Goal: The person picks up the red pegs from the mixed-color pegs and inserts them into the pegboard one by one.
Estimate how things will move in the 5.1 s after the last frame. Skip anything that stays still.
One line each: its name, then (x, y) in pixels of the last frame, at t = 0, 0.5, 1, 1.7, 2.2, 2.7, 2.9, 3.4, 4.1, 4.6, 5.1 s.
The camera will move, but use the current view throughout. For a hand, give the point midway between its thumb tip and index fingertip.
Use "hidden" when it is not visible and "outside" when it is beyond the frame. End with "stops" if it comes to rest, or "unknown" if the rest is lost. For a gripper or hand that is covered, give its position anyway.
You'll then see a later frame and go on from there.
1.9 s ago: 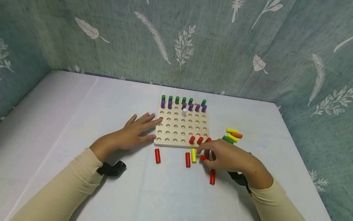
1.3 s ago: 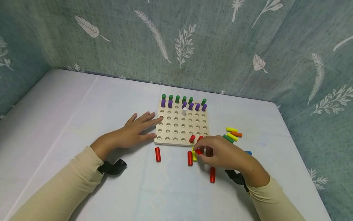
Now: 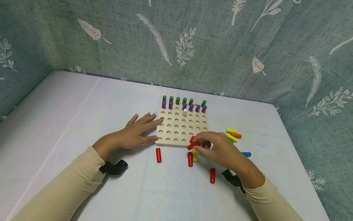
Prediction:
red peg: (193, 145) (191, 141) (187, 136) (188, 137) (187, 138) stops
right hand: (189, 147) (186, 143) (183, 138) (183, 138) (182, 139) (181, 140) (182, 140) (181, 140) (180, 140) (187, 138) (197, 150)

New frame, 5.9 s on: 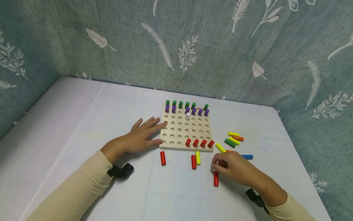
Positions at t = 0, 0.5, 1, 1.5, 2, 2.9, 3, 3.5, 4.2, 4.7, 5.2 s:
red peg: (216, 179) (215, 179) (216, 182) (213, 179) (202, 166) (188, 148) (187, 147) (183, 141) stops
right hand: (206, 168) (205, 172) (205, 173) (203, 171) (196, 162) (186, 147) (185, 146) (180, 140) (176, 140) stops

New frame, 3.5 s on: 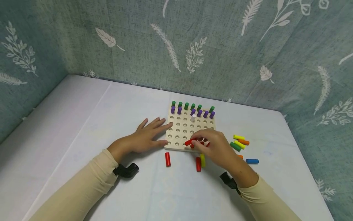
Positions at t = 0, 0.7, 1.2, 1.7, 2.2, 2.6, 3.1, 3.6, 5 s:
right hand: (186, 142) (181, 142) (181, 142) (182, 142) (182, 143) (181, 144) (181, 144) (185, 142) (188, 155)

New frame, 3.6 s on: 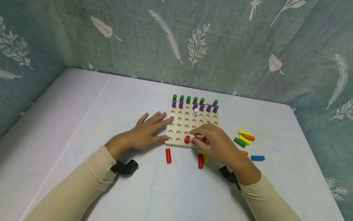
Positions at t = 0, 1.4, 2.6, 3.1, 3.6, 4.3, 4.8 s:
red peg: (201, 161) (201, 161) (212, 163) (214, 162) (211, 162) (202, 161) (201, 160)
yellow peg: (205, 158) (205, 158) hidden (220, 161) (219, 162) hidden hidden
right hand: (186, 138) (189, 152) (196, 155) (201, 153) (204, 155) (194, 157) (195, 157)

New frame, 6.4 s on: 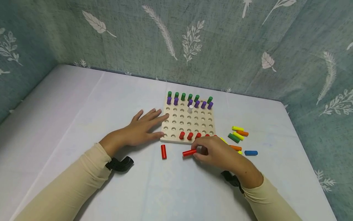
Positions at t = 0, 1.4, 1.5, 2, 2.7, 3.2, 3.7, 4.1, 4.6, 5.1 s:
red peg: (190, 152) (186, 147) (186, 146) (185, 140) (179, 135) (177, 134) stops
right hand: (189, 155) (184, 148) (184, 148) (183, 141) (177, 134) (175, 133) (173, 133) stops

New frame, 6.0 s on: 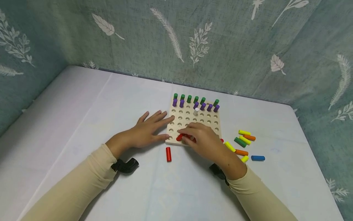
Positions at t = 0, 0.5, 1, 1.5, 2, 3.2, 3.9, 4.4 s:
red peg: (168, 154) (168, 154) (168, 154) (168, 154) (168, 154) (172, 159) (171, 162) (169, 157)
right hand: (176, 136) (173, 138) (168, 146) (165, 156) (166, 161) (169, 162) (168, 162) (164, 158)

